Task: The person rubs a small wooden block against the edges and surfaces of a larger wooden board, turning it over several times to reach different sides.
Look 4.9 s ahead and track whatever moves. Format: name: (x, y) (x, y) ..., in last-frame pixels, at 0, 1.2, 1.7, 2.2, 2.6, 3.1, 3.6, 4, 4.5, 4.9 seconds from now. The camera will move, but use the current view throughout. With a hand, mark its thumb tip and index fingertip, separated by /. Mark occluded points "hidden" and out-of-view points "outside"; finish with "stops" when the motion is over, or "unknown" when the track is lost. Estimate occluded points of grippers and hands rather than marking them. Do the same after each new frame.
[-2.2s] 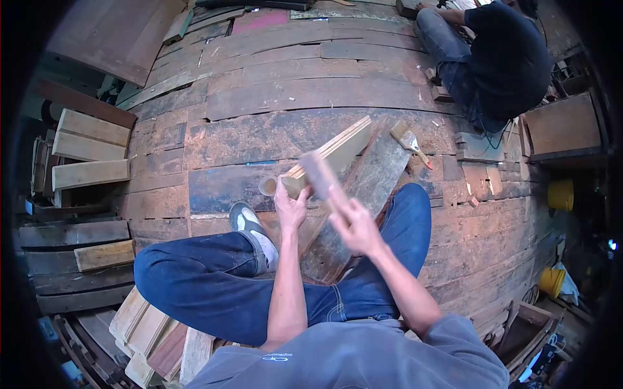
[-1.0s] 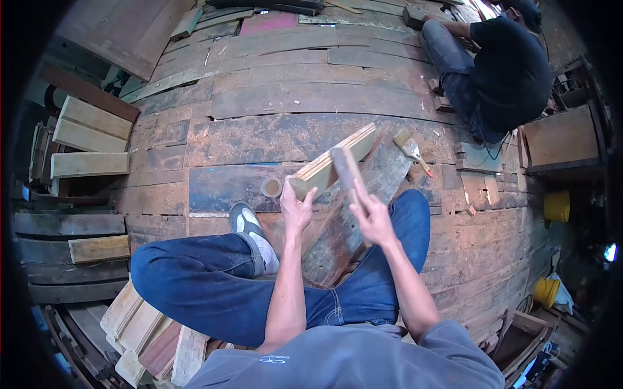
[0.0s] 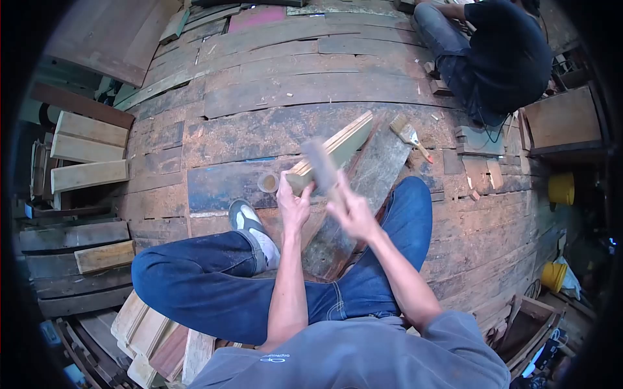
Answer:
long pale wooden board: (333, 150) (338, 165) (345, 171) (354, 168) (356, 167) (356, 168) (354, 166) (354, 169) stops
small wooden sanding block: (326, 175) (367, 179) (373, 191) (363, 226) (372, 224) (372, 221) (373, 235) (370, 239) (365, 216) (365, 220)
left hand: (308, 184)/(296, 173) (292, 176)/(313, 172) (326, 181)/(342, 195) (341, 181)/(359, 199) (350, 184)/(364, 190) (345, 182)/(364, 186) (343, 181)/(364, 189) (346, 185)/(363, 191) (342, 184)/(366, 189) (340, 185)/(364, 190)
right hand: (331, 202)/(345, 169) (363, 182)/(372, 169) (369, 196)/(383, 175) (357, 234)/(373, 207) (368, 226)/(382, 203) (366, 221)/(378, 202) (369, 240)/(382, 214) (364, 244)/(379, 220) (361, 220)/(371, 200) (361, 221)/(371, 200)

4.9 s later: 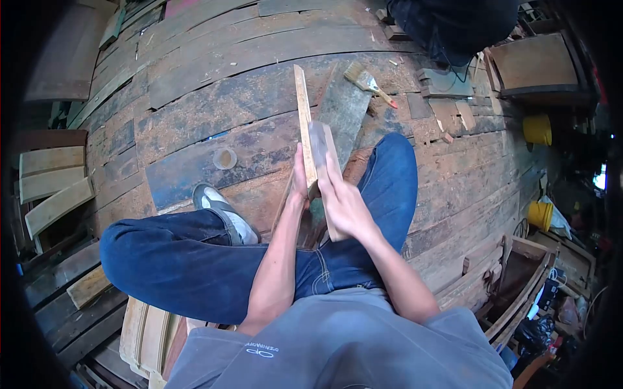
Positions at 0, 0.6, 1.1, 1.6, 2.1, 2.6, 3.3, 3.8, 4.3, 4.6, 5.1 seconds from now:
small wooden sanding block: (329, 178) (332, 203) (332, 203) (326, 183) (354, 187) (344, 196) (341, 204) (341, 185) (340, 184) (341, 190) (347, 195)
left hand: (297, 145)/(325, 145) (297, 145)/(322, 144) (298, 148)/(321, 151) (295, 147)/(323, 149) (295, 145)/(319, 163) (294, 146)/(323, 163) (305, 146)/(334, 149) (307, 148)/(327, 150) (305, 148)/(329, 153) (303, 146)/(331, 150) (303, 146)/(326, 157)
right hand: (324, 180)/(332, 155) (325, 213)/(336, 179) (325, 213)/(335, 181) (320, 186)/(330, 159) (350, 191)/(362, 163) (332, 210)/(345, 175) (336, 211)/(352, 177) (337, 191)/(353, 158) (336, 191)/(351, 158) (338, 198)/(354, 163) (348, 194)/(357, 164)

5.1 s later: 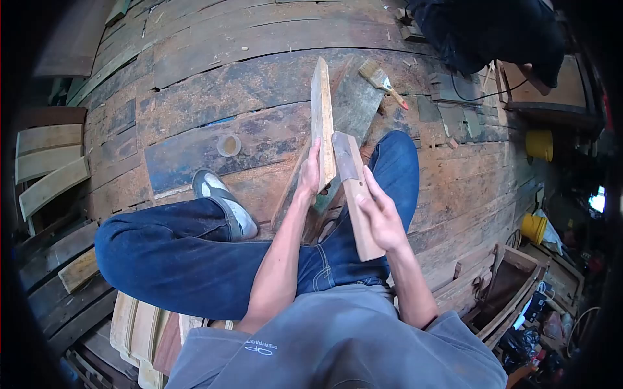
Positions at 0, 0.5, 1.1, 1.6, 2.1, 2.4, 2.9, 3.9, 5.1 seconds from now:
small wooden sanding block: (357, 194) (360, 190) (348, 194) (345, 179) (347, 189) (346, 201) (347, 194) (346, 187) (349, 196)
left hand: (313, 140)/(334, 152) (315, 140)/(335, 161) (313, 142)/(332, 144) (313, 139)/(339, 139) (313, 139)/(339, 140) (311, 140)/(332, 146) (313, 140)/(338, 145) (312, 139)/(339, 142) (303, 136)/(332, 153)
right hand: (359, 193)/(369, 163) (365, 193)/(367, 167) (346, 203)/(364, 167) (341, 184)/(357, 154) (343, 193)/(361, 159) (340, 208)/(358, 176) (335, 201)/(357, 167) (333, 201)/(355, 160) (340, 209)/(361, 167)

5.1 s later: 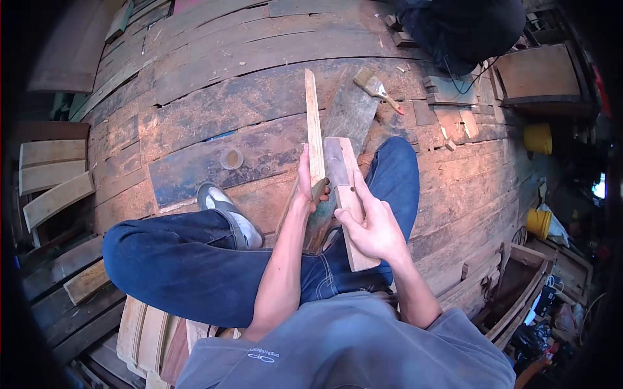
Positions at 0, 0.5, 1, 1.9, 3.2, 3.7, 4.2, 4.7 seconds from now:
long pale wooden board: (313, 131) (316, 131) (314, 131) (305, 129) (316, 134) (318, 134) (305, 122) (304, 122)
small wooden sanding block: (349, 200) (339, 181) (343, 197) (326, 188) (334, 218) (334, 191) (353, 212) (342, 209)
left hand: (302, 146)/(331, 161) (307, 145)/(337, 155) (301, 147)/(331, 151) (292, 152)/(315, 150) (302, 155)/(321, 156) (306, 154)/(325, 156) (304, 137)/(314, 149) (301, 142)/(318, 151)
right hand: (340, 213)/(359, 172) (328, 193)/(348, 153) (331, 211)/(348, 166) (318, 202)/(329, 157) (328, 230)/(341, 183) (330, 204)/(341, 158) (352, 233)/(358, 191) (340, 232)/(348, 193)

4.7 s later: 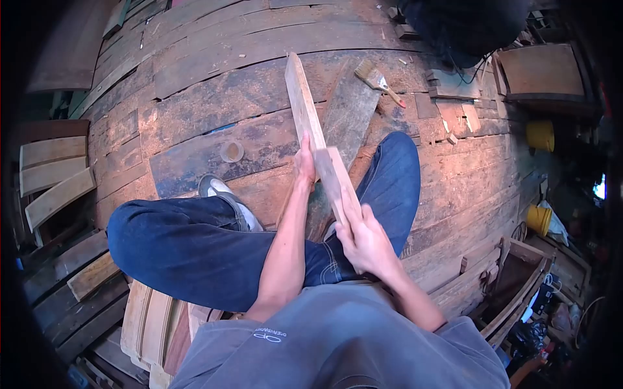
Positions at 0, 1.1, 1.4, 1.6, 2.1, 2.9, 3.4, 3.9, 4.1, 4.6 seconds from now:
small wooden sanding block: (342, 204) (328, 171) (334, 181) (329, 188) (330, 205) (314, 130) (309, 100) (308, 98) (305, 104) (304, 93)
left hand: (302, 135)/(318, 143) (294, 131)/(320, 132) (299, 133)/(321, 135) (297, 134)/(317, 133) (298, 135)/(321, 138) (295, 133)/(319, 130) (301, 135)/(318, 142) (300, 136)/(324, 144) (301, 137)/(323, 144) (300, 138)/(318, 148)
right hand: (339, 227)/(348, 188) (327, 186)/(333, 149) (331, 195)/(339, 157) (327, 206)/(336, 168) (325, 226)/(334, 186) (311, 138)/(318, 110) (304, 108)/(308, 89) (302, 105)/(309, 82) (294, 111)/(303, 88) (294, 102)/(305, 81)

